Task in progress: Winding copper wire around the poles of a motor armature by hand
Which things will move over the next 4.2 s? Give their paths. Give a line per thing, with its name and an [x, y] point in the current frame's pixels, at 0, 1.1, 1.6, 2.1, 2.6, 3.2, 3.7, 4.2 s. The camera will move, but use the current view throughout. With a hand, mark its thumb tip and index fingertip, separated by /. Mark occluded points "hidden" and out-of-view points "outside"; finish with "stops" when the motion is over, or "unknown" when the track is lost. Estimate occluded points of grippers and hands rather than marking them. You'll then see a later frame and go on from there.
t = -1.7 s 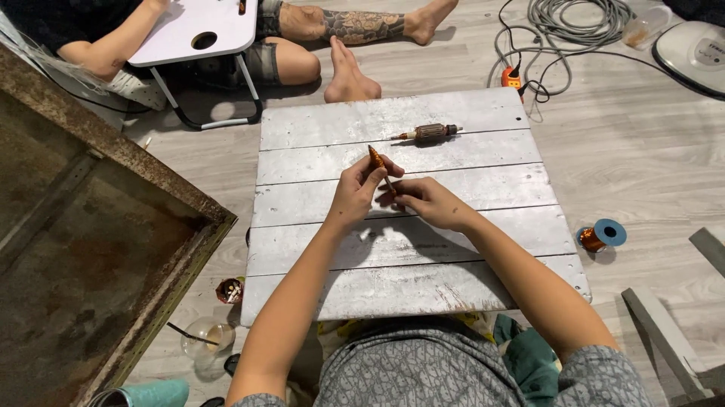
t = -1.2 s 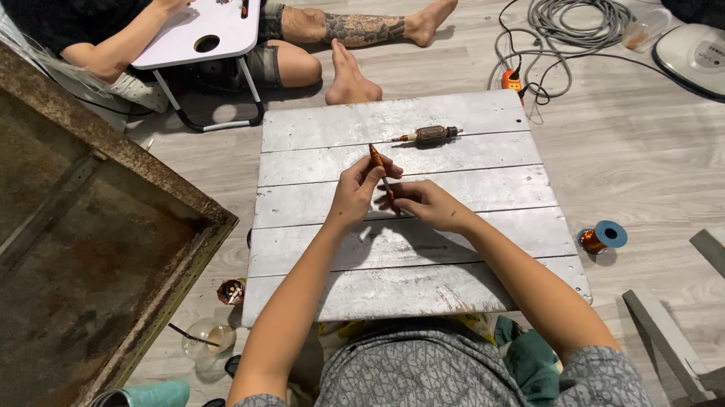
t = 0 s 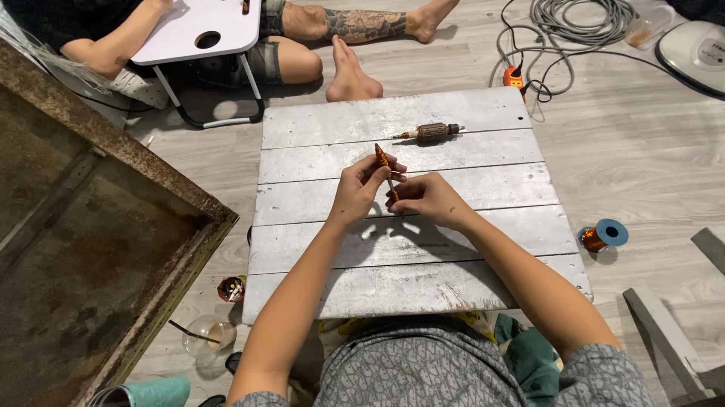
left hand: [392, 166]/[399, 161] [398, 172]/[403, 161] [392, 167]/[396, 159] [391, 168]/[396, 160] [388, 164]/[394, 156] [389, 165]/[394, 157] [389, 166]/[394, 159] [375, 161]/[383, 159]
right hand: [394, 211]/[391, 198] [396, 214]/[398, 203] [395, 209]/[391, 199] [390, 205]/[383, 207] [390, 197]/[383, 200] [390, 203]/[381, 200] [389, 206]/[385, 202] [429, 158]/[428, 154]

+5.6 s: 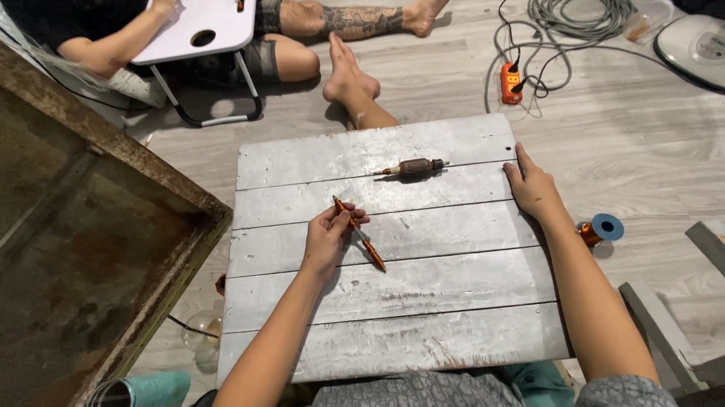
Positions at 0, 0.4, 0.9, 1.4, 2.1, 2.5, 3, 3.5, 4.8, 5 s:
metal rod wound with copper wire: [360, 233] [372, 233] [386, 236] [394, 225] [392, 219] [393, 223] [397, 233] [396, 244] [398, 241] [375, 229]
left hand: [348, 211]/[354, 208] [357, 209]/[361, 204] [380, 220]/[384, 214] [386, 228]/[383, 219] [375, 230]/[386, 223] [374, 233]/[386, 227] [376, 237]/[392, 242] [378, 244]/[390, 260] [391, 240]/[383, 261] [366, 237]/[360, 254]
right hand: [506, 166]/[517, 147] [465, 192]/[465, 177] [390, 237]/[398, 256] [416, 229]/[409, 228] [468, 179]/[449, 170] [439, 215]/[432, 197] [437, 220]/[429, 213] [434, 226]/[426, 225] [457, 221]/[446, 195] [551, 210]/[544, 179]

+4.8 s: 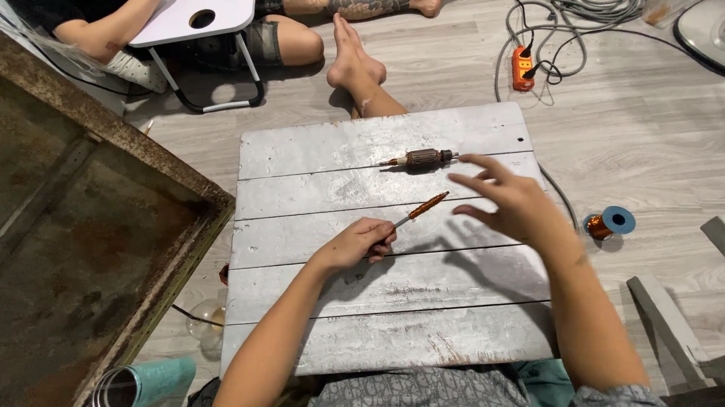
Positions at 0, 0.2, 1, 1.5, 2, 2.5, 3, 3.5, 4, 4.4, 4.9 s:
metal rod wound with copper wire: [401, 223] [378, 210] [207, 233] [207, 234] [285, 241] [365, 262] [377, 266] [398, 242] [402, 240] [411, 329] [403, 221]
left hand: [394, 222]/[385, 242] [367, 218]/[361, 235] [192, 242]/[205, 266] [194, 242]/[205, 265] [272, 251]/[275, 272] [354, 264]/[343, 275] [375, 264]/[362, 285] [387, 264]/[386, 233] [422, 267]/[393, 270] [418, 387]/[402, 355] [372, 238]/[319, 185]
right hand: [462, 203]/[452, 175] [561, 193]/[555, 161] [466, 218]/[486, 192] [503, 197]/[515, 174] [480, 182]/[464, 143] [379, 261]/[387, 255] [390, 256]/[399, 259] [410, 243]/[423, 245] [394, 211]/[417, 216] [364, 310]/[398, 298] [418, 218]/[428, 217]

